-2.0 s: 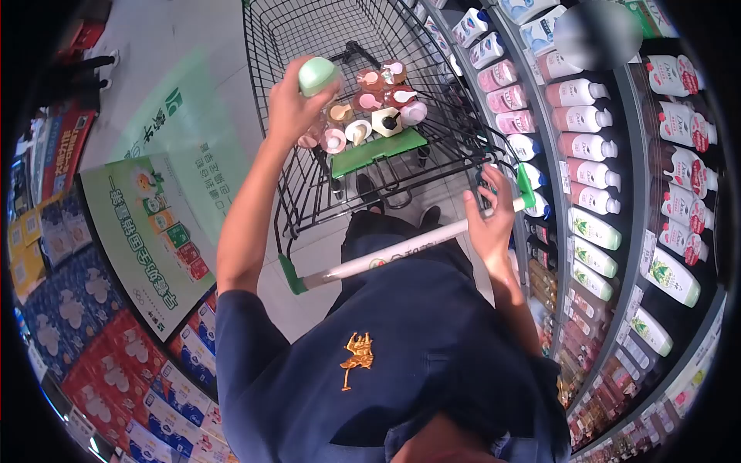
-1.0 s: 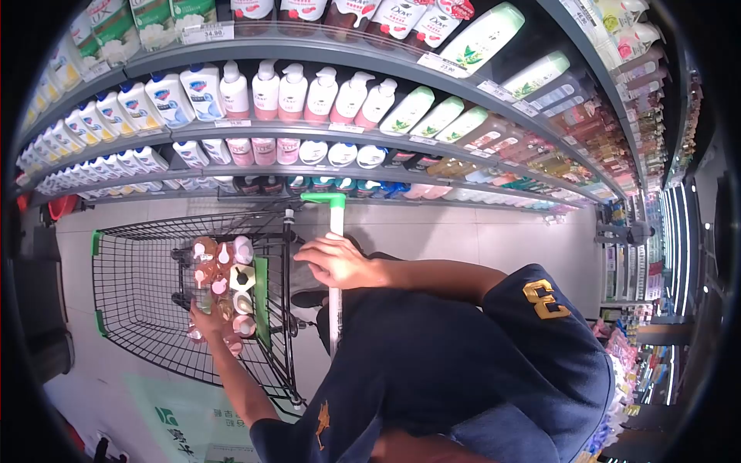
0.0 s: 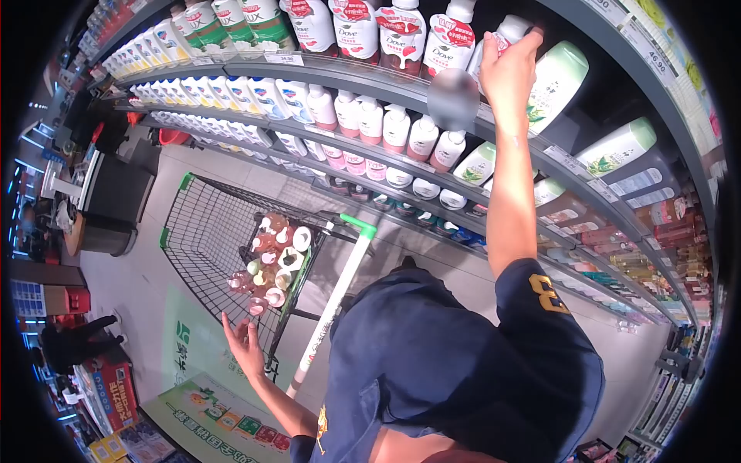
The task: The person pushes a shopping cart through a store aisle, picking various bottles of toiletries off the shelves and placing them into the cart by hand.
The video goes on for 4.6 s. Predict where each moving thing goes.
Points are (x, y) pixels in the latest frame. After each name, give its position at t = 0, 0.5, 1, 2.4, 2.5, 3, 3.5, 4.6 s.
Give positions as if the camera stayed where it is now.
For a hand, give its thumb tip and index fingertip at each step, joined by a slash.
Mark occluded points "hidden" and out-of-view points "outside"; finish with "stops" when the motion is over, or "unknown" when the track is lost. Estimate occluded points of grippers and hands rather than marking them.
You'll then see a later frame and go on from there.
black wire shopping cart with green trim: (249, 260) (249, 260) (249, 260) (249, 260) (249, 260) (249, 260) (212, 229) (162, 206)
white bottle with pale green cap: (255, 267) (255, 267) (255, 267) (255, 267) (255, 267) (255, 267) (213, 239) (154, 209)
white Dove bottle with red label: (496, 49) (512, 80) (305, 306) (244, 258) (246, 259) (231, 250) (199, 219) (135, 197)
left hand: (251, 324)/(222, 312) (246, 314)/(224, 299) (332, 329)/(275, 283) (254, 251)/(245, 253) (255, 255)/(249, 254) (238, 250)/(234, 246) (229, 295)/(225, 288) (171, 253)/(166, 268)
right hand: (487, 32)/(532, 23) (489, 77)/(566, 68) (303, 330)/(280, 270) (314, 256)/(312, 237) (312, 256)/(313, 236) (295, 252)/(292, 226) (244, 221)/(247, 208) (184, 216)/(172, 208)

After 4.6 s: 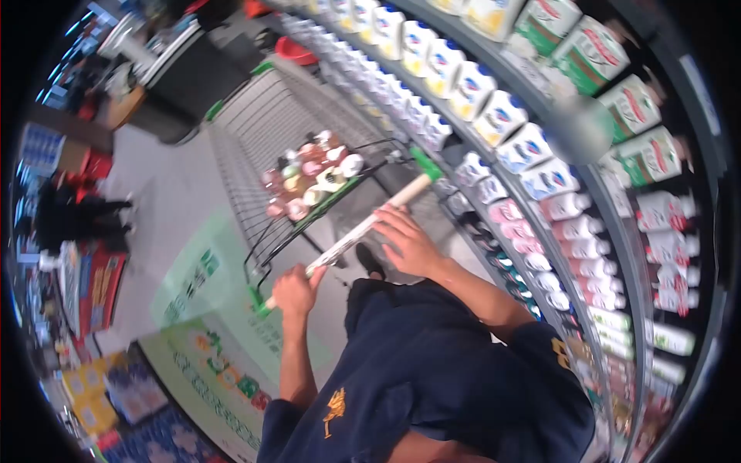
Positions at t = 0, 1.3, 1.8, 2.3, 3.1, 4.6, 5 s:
black wire shopping cart with green trim: (303, 168) (278, 151) (285, 151) (285, 151) (285, 151) (262, 129) (271, 112)
white bottle with pale green cap: (292, 170) (261, 166) (258, 167) (258, 167) hidden (238, 136) (250, 119)
white Dove bottle with red label: (292, 157) (259, 151) (260, 151) (260, 151) hidden (237, 121) (250, 105)
green and white LUX pump bottle: (643, 160) (620, 128) (522, 200) (389, 244) (281, 117) (266, 106) (274, 93)
left hand: (325, 268)/(303, 280) (310, 257)/(295, 262) (345, 242)/(329, 217) (408, 272)/(361, 219) (289, 116)/(277, 110) (248, 190)/(239, 181) (252, 185)/(247, 181)
right hand: (387, 246)/(375, 227) (623, 105)/(648, 109) (543, 206)/(553, 138) (388, 277)/(375, 219) (368, 165)/(371, 142) (353, 131)/(351, 125) (341, 112)/(343, 107)

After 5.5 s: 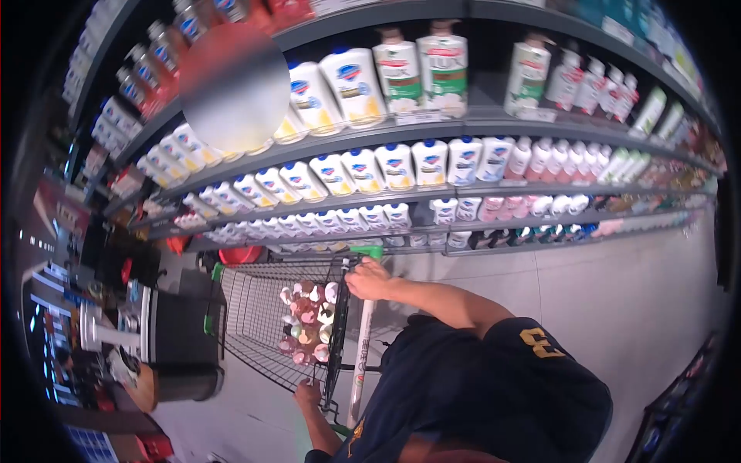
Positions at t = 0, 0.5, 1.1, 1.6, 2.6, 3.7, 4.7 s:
black wire shopping cart with green trim: (292, 318) (317, 353) (336, 391) (323, 414) (281, 378) (235, 324) (219, 285)
white bottle with pale green cap: (296, 331) (329, 369) (325, 415) (303, 435) (256, 379) (215, 316) (204, 273)
white Dove bottle with red label: (288, 319) (303, 358) (325, 408) (305, 431) (261, 382) (218, 321) (204, 276)
green and white LUX pump bottle: (287, 296) (308, 330) (343, 378) (327, 419) (289, 388) (236, 338) (215, 297)
left hand: (317, 381)/(308, 380) (318, 435)/(298, 429) outside outside (215, 381)/(219, 379) (186, 324)/(188, 312) (153, 197)/(151, 178)
right hand: (349, 287)/(353, 284) (385, 365)/(390, 362) (407, 444)/(412, 443) outside/(402, 462) (269, 441)/(273, 439) (211, 369)/(213, 367) (180, 282)/(187, 280)

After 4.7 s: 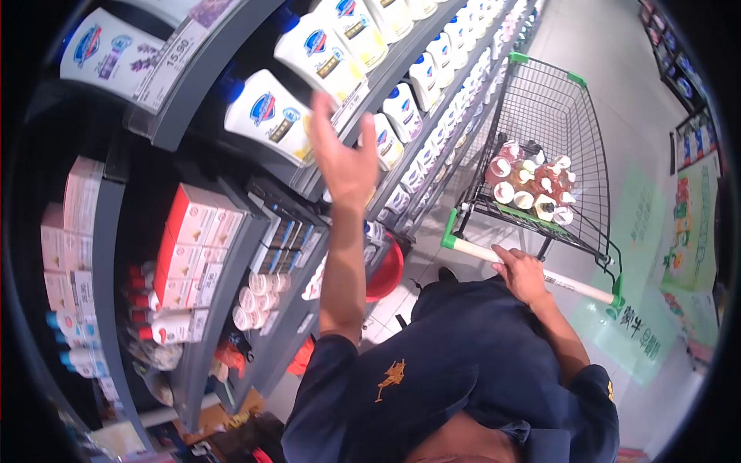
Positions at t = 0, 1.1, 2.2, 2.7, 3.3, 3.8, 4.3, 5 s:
black wire shopping cart with green trim: (538, 168) (554, 171) (543, 150) (539, 148) (547, 145) (573, 121) (597, 91) (579, 48)
white bottle with pale green cap: (528, 167) (539, 170) (536, 147) (536, 147) (536, 147) (561, 128) (577, 97) (571, 52)
white Dove bottle with red label: (540, 157) (551, 164) (546, 137) (546, 137) (546, 137) (571, 121) (587, 95) (578, 51)
green and white LUX pump bottle: (562, 164) (574, 171) hidden (564, 159) (564, 159) (583, 135) (595, 106) (591, 68)
white Safeguard bottle with blue pump: (321, 58) (353, 60) (560, 115) (515, 129) (521, 120) (544, 100) (562, 74) (556, 40)
left hand: (372, 119)/(325, 95) (382, 78)/(311, 59) (499, 237)/(495, 223) (495, 236)/(493, 226) (509, 263)/(489, 246) (541, 213)/(519, 195) (563, 137)/(541, 124) (570, 74)/(556, 63)
right hand: (494, 265)/(496, 248) (479, 258)/(484, 242) (556, 122)/(567, 114) (513, 142)/(519, 131) (586, 197)/(590, 185) (601, 237)/(605, 234) (605, 166)/(615, 164) (609, 108)/(617, 107)

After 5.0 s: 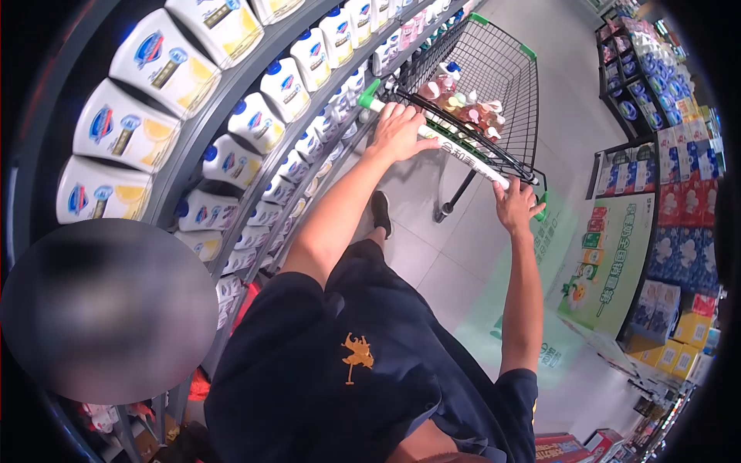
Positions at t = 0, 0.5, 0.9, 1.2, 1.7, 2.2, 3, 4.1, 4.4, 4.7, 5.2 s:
black wire shopping cart with green trim: (472, 98) (482, 53) (500, 34) (520, 24) (510, 13) (505, 19) (503, 15) (502, 15) (498, 18) (500, 16) (516, 9)
white bottle with pale green cap: (460, 98) (468, 69) (480, 57) (489, 47) (487, 49) (485, 57) (485, 57) (485, 57) (485, 57) (485, 57) (492, 42)
white Dove bottle with red label: (474, 96) (480, 66) (491, 54) (500, 46) (499, 46) (496, 52) (496, 52) (496, 52) (498, 47) (500, 42) (504, 33)
green and white LUX pump bottle: (494, 108) (499, 81) (506, 69) (514, 58) (513, 58) (514, 62) (514, 62) (514, 62) (514, 62) (514, 62) (518, 47)
white Safeguard bottle with blue pump: (448, 72) (460, 47) (471, 37) (481, 29) (479, 29) (478, 37) (478, 37) (478, 37) (478, 37) (478, 37) (484, 24)
white and pink Dove pump bottle: hidden hidden hidden outside outside outside outside (510, 32) (495, 40) (492, 41) (508, 8)
left hand: (438, 145)/(421, 123) (457, 87)/(443, 72) (468, 61)/(457, 48) (479, 42)/(471, 30) (485, 32)/(475, 20) outside outside (466, 17)/(464, 13) (464, 17)/(462, 13) (464, 14)/(462, 10) (487, 23)/(475, 18)
right hand: (493, 186)/(510, 179) (517, 127)/(518, 128) (521, 97)/(524, 100) (527, 74)/(526, 77) (507, 46)/(511, 46) (506, 46)/(510, 51) (506, 44)/(510, 45) (503, 30)/(510, 27) (488, 38)/(491, 35) (489, 39)/(491, 37) (556, 58)/(560, 56)

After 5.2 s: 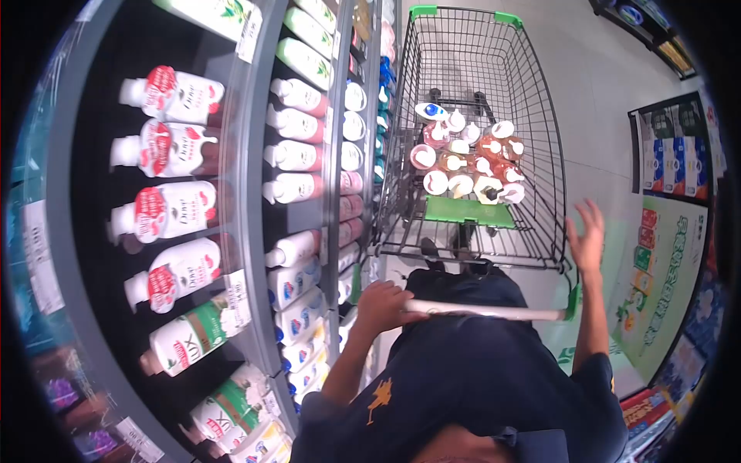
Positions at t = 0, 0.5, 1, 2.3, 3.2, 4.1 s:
black wire shopping cart with green trim: (472, 139) (505, 110) (483, 59) (447, 13) outside outside
white bottle with pale green cap: (459, 147) (460, 102) (453, 59) (449, 33) (447, 24) (447, 24)
white Dove bottle with red label: (470, 133) (475, 91) (465, 47) (453, 19) stops
green and white LUX pump bottle: (501, 131) (504, 88) (493, 44) (470, 11) outside hidden
white Safeguard bottle with blue pump: (431, 112) (429, 73) (422, 35) (422, 10) (420, 4) (420, 4)
white and pink Dove pump bottle: (455, 122) (463, 85) (450, 42) (440, 15) stops
white bottle with pale green cap: (309, 31) (309, 31) (309, 31) (309, 31) outside outside
left hand: (425, 318)/(407, 300) (451, 255)/(422, 242) (452, 159)/(423, 149) (391, 20)/(373, 13) outside (434, 51)/(423, 44)
right hand: (572, 220)/(580, 204) (608, 223)/(599, 213) (599, 138)/(596, 134) (569, 67)/(572, 56) outside outside

